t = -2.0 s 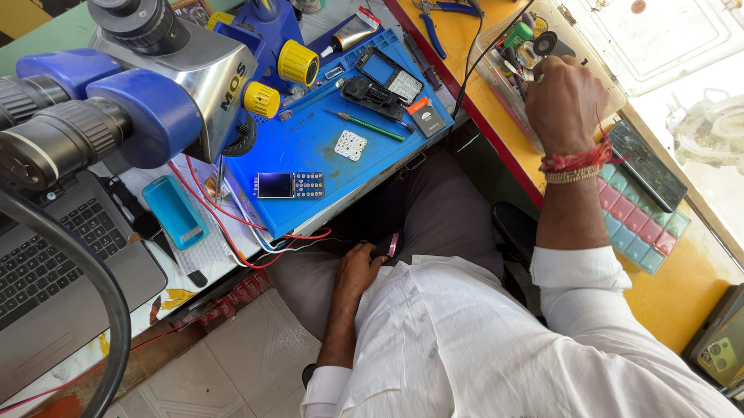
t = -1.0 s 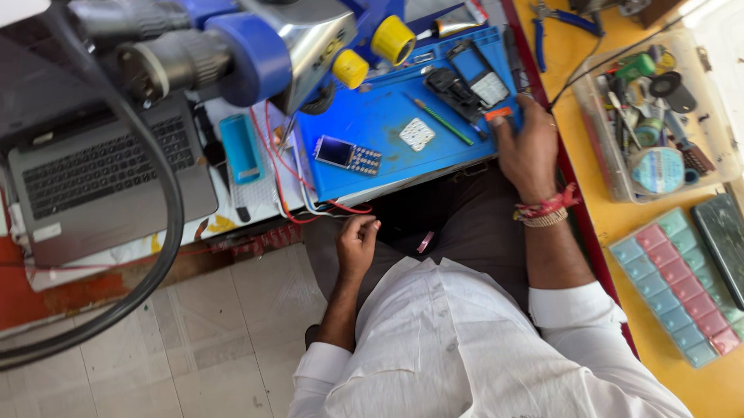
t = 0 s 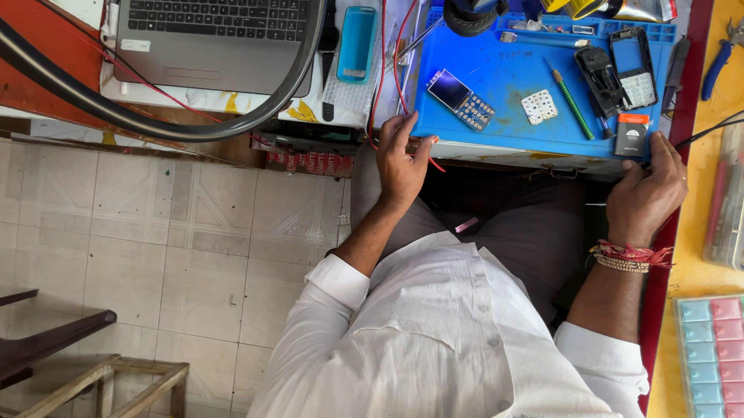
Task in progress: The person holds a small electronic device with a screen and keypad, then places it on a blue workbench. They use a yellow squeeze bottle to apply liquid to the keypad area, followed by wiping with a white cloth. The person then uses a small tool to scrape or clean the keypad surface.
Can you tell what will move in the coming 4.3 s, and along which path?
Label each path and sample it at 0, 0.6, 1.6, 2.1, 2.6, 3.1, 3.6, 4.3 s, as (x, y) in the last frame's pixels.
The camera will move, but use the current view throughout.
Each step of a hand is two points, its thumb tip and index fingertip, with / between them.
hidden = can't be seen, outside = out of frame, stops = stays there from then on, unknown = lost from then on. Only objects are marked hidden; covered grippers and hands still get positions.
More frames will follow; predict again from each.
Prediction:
phone circuit board with screen and keypad: (460, 100) (460, 100) (460, 100) (470, 110) stops
blue cleaning brush: (542, 39) (542, 39) (544, 81) (548, 112) (525, 97) stops
left hand: (433, 137)/(417, 113) (436, 165)/(424, 144) (453, 148)/(450, 114) (462, 121)/(478, 84) (466, 121)/(481, 76) (465, 119)/(479, 79) stops
right hand: (633, 171)/(654, 142) (637, 146)/(644, 125) (541, 80)/(549, 69) (519, 111)/(532, 102) (489, 108)/(493, 101) (486, 106)/(490, 99) (481, 96)/(492, 96) (484, 92)/(501, 90)

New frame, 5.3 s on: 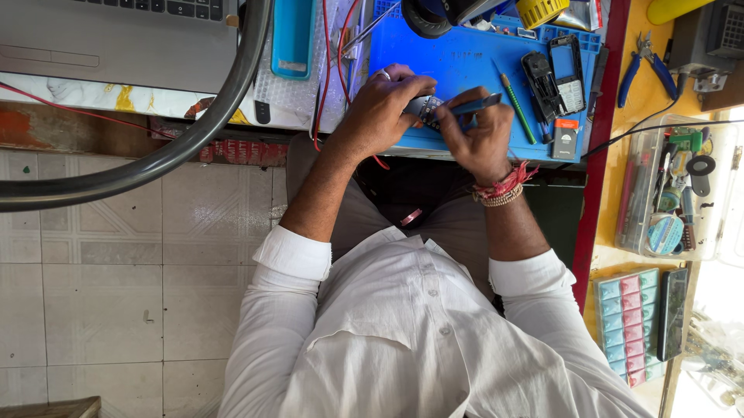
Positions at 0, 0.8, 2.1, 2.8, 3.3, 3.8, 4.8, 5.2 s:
blue cleaning brush: (470, 106) (479, 110) (460, 121) (479, 115) (492, 108) (477, 106) (485, 127) (465, 119)
right hand: (439, 105)/(453, 104) (442, 110)/(455, 108) (439, 116)/(454, 113) (453, 113)/(466, 114) (458, 102)/(470, 99) (459, 102)/(472, 103) (458, 122)/(470, 122) (445, 116)/(456, 114)

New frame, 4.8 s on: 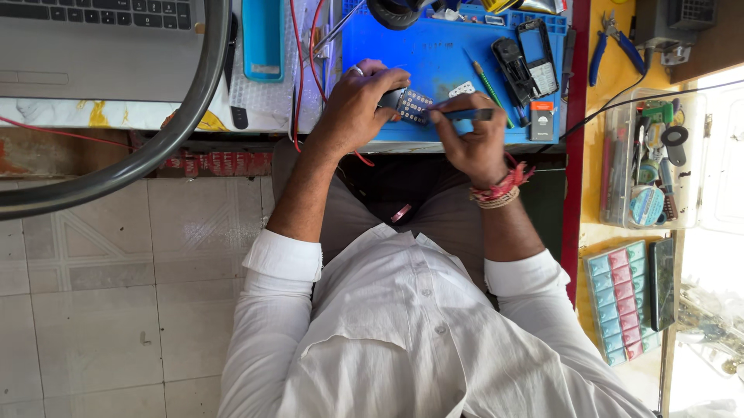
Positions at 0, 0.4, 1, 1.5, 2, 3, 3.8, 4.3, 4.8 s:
phone circuit board with screen and keypad: (403, 103) (399, 102) (402, 104) (399, 105) (402, 106) (427, 115) (427, 102) stops
blue cleaning brush: (463, 115) (442, 108) (456, 76) (450, 94) (470, 104) (446, 67) stops
round spool with light blue label: (646, 204) (646, 204) (646, 204) (646, 204) (646, 204) (646, 204) (646, 204) (646, 204) (589, 247)
left hand: (399, 116)/(408, 76) (399, 115)/(409, 77) (402, 120)/(408, 79) (402, 120)/(410, 80) (399, 119)/(406, 77) (391, 126)/(406, 84) (385, 123)/(407, 71) (388, 117)/(411, 63) (384, 116)/(403, 61)
right hand: (436, 112)/(448, 111) (423, 107)/(433, 104) (420, 88)/(427, 86) (425, 92)/(435, 90) (440, 108)/(448, 106) (482, 122)/(489, 111) (684, 265)/(695, 254) (618, 224)/(602, 204) (580, 250)/(592, 228)

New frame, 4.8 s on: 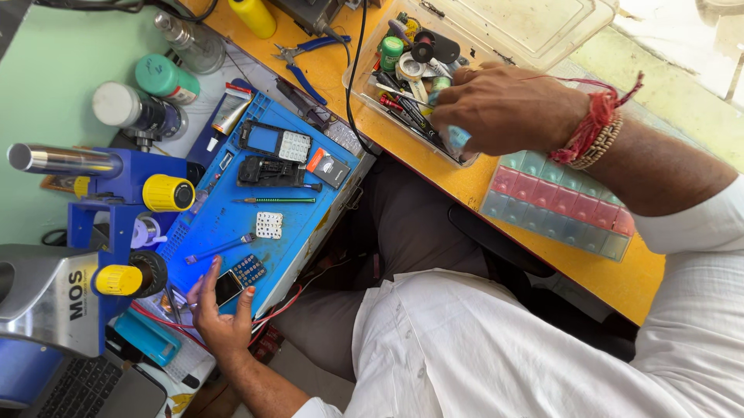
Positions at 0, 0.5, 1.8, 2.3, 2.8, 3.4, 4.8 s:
round spool with light blue label: (458, 138) (449, 66) (443, 40) (453, 96) hidden hidden hidden
right hand: (460, 147)/(442, 120) (455, 72)/(451, 50) (456, 19)/(442, 7) (456, 84)/(443, 80) (449, 105)/(433, 92) (454, 103)/(442, 69) (425, 92)/(413, 85)

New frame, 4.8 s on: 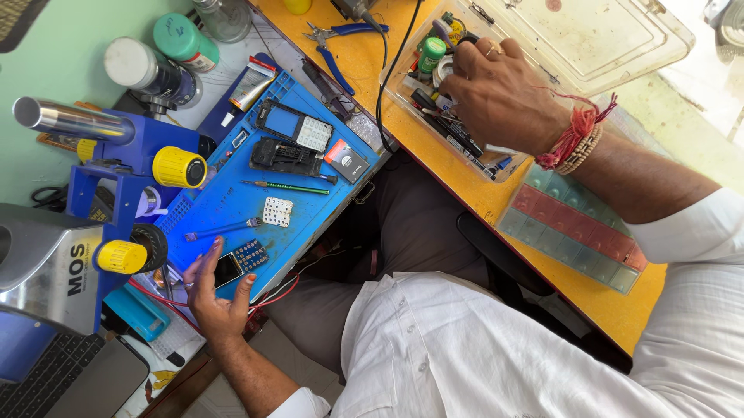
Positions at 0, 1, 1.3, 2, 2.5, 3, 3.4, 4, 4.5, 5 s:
small white eraser: hidden hidden (420, 54) (180, 273) (257, 303) (281, 282) (288, 281) (245, 278) (256, 276) (249, 281)
left hand: (257, 272)/(220, 245) (261, 286)/(225, 267) (265, 289)/(226, 268) (272, 277)/(235, 265) (270, 307)/(261, 294) (287, 288)/(283, 278) (290, 287)/(285, 280) (262, 269)/(218, 260) stops
right hand: (467, 100)/(454, 91) (434, 83)/(433, 71) (424, 61)/(422, 48) (181, 279)/(186, 266) (253, 312)/(240, 309) (279, 285)/(284, 279) (289, 282)/(280, 271) (254, 275)/(244, 277) (259, 272)/(252, 278) (258, 275)/(249, 283)

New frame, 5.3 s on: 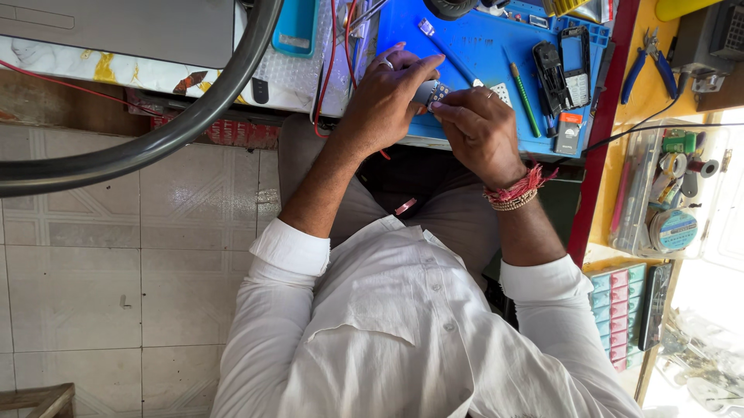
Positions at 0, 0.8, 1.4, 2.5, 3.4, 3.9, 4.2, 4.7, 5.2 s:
small white eraser: (435, 106) (439, 105) (439, 107) (434, 108) (452, 111) (444, 99) (455, 110) (439, 96) (496, 97)
right hand: (445, 117)/(442, 112) (450, 116)/(445, 110) (451, 118)/(446, 112) (447, 118)/(442, 112) (451, 114)/(447, 107) (451, 106)/(449, 100) (452, 107)/(449, 101) (450, 107)/(446, 101) (494, 100)/(503, 95)

